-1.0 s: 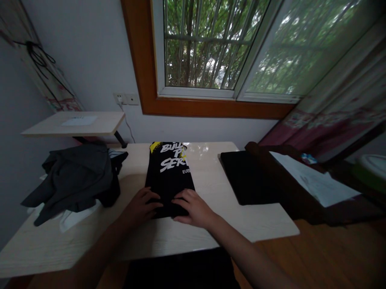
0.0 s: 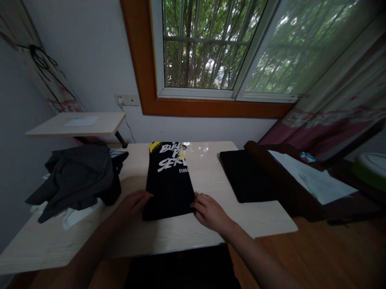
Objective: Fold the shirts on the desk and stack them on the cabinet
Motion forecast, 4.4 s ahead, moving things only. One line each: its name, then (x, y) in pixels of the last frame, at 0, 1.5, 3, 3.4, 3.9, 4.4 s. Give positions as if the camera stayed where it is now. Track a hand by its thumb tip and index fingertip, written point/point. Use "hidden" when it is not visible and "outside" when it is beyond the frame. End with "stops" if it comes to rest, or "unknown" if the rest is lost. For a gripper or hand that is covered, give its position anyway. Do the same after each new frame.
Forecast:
black T-shirt with white and yellow print: (169, 179) (167, 179) (169, 186) (171, 193) stops
left hand: (147, 197)/(153, 198) (150, 184)/(148, 171) (145, 216)/(149, 205) (148, 202)/(151, 197) (151, 163)/(148, 157) (148, 160)/(147, 153)
right hand: (198, 210)/(190, 208) (197, 212)/(187, 209) (195, 212)/(189, 211) (197, 216)/(194, 214) (185, 199)/(183, 196) (186, 201)/(182, 197)

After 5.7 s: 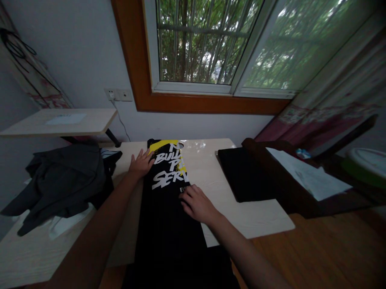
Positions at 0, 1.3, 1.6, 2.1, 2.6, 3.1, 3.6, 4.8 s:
black T-shirt with white and yellow print: (167, 193) (166, 195) (166, 195) (167, 195) (167, 195) (169, 196) (171, 204) (172, 211)
left hand: (153, 161)/(153, 153) (144, 176)/(144, 167) (143, 177)/(143, 171) (149, 176)/(150, 166) (145, 176)/(144, 166) (148, 187)/(144, 172) (146, 214)/(151, 201) (146, 190)/(150, 188)
right hand: (183, 204)/(180, 199) (184, 203)/(180, 198) (184, 203)/(179, 199) (184, 204)/(180, 198) (187, 198)/(183, 193) (188, 189)/(186, 179) (196, 219)/(191, 213) (192, 202)/(190, 205)

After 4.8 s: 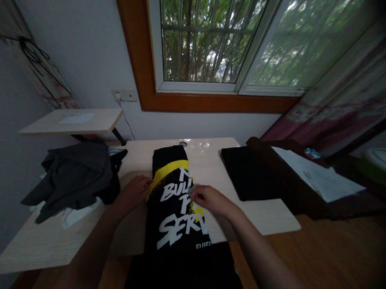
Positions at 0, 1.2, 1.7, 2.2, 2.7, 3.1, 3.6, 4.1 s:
left hand: (150, 186)/(153, 184) (163, 164)/(165, 155) (164, 164)/(164, 154) (164, 162)/(162, 153) (161, 161)/(160, 153) (152, 159)/(154, 152) (152, 172)/(154, 165) (152, 178)/(155, 173)
right hand: (194, 199)/(192, 202) (168, 163)/(168, 154) (175, 156)/(177, 148) (182, 155)/(184, 147) (188, 160)/(188, 154) (191, 165)/(189, 158) (191, 169)/(189, 162) (194, 180)/(190, 171)

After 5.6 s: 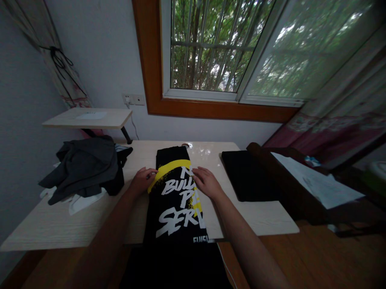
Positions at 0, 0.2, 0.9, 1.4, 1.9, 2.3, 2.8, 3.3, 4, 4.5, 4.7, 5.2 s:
black T-shirt with white and yellow print: (175, 201) (175, 202) (174, 202) (173, 201) (171, 191) (173, 189) (173, 188) stops
left hand: (154, 175)/(158, 174) (154, 175)/(157, 174) (156, 176)/(158, 173) (156, 178)/(159, 172) (154, 170)/(154, 164) (159, 160)/(158, 155) (157, 166)/(155, 156) (153, 164)/(152, 157) (155, 164)/(153, 157) (155, 166)/(156, 159) stops
right hand: (195, 177)/(191, 171) (195, 177)/(191, 171) (194, 179)/(190, 174) (194, 179)/(190, 179) (190, 169)/(187, 170) (192, 161)/(189, 161) (192, 164)/(189, 168) (190, 165)/(186, 163) (191, 164)/(187, 166) (192, 165)/(188, 167) (190, 164)/(188, 163) (190, 164)/(188, 160)

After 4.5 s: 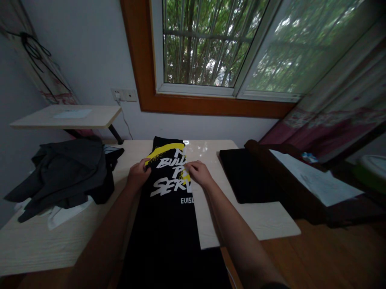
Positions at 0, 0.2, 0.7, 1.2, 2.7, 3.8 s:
left hand: (149, 168)/(150, 160) (148, 167)/(151, 161) (151, 167)/(152, 160) (150, 168)/(151, 161) (148, 195)/(159, 189) (144, 186)/(151, 181)
right hand: (188, 166)/(185, 168) (187, 165)/(184, 163) (187, 165)/(184, 161) (188, 164)/(186, 165) (195, 187)/(185, 184) (196, 177)/(191, 178)

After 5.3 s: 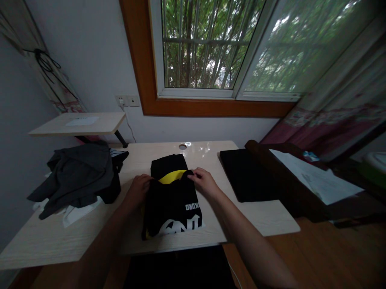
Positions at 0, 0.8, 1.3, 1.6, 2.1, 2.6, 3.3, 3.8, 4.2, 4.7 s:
left hand: (150, 184)/(155, 183) (154, 185)/(150, 170) (155, 186)/(151, 171) (154, 189)/(153, 173) (152, 184)/(150, 171) (149, 186)/(154, 176) stops
right hand: (189, 176)/(189, 178) (188, 176)/(190, 165) (188, 180)/(188, 165) (189, 185)/(186, 171) (190, 177)/(188, 168) (193, 177)/(189, 166) (193, 177)/(189, 167) (193, 177)/(189, 167) (193, 175)/(189, 171) (191, 174)/(187, 174)

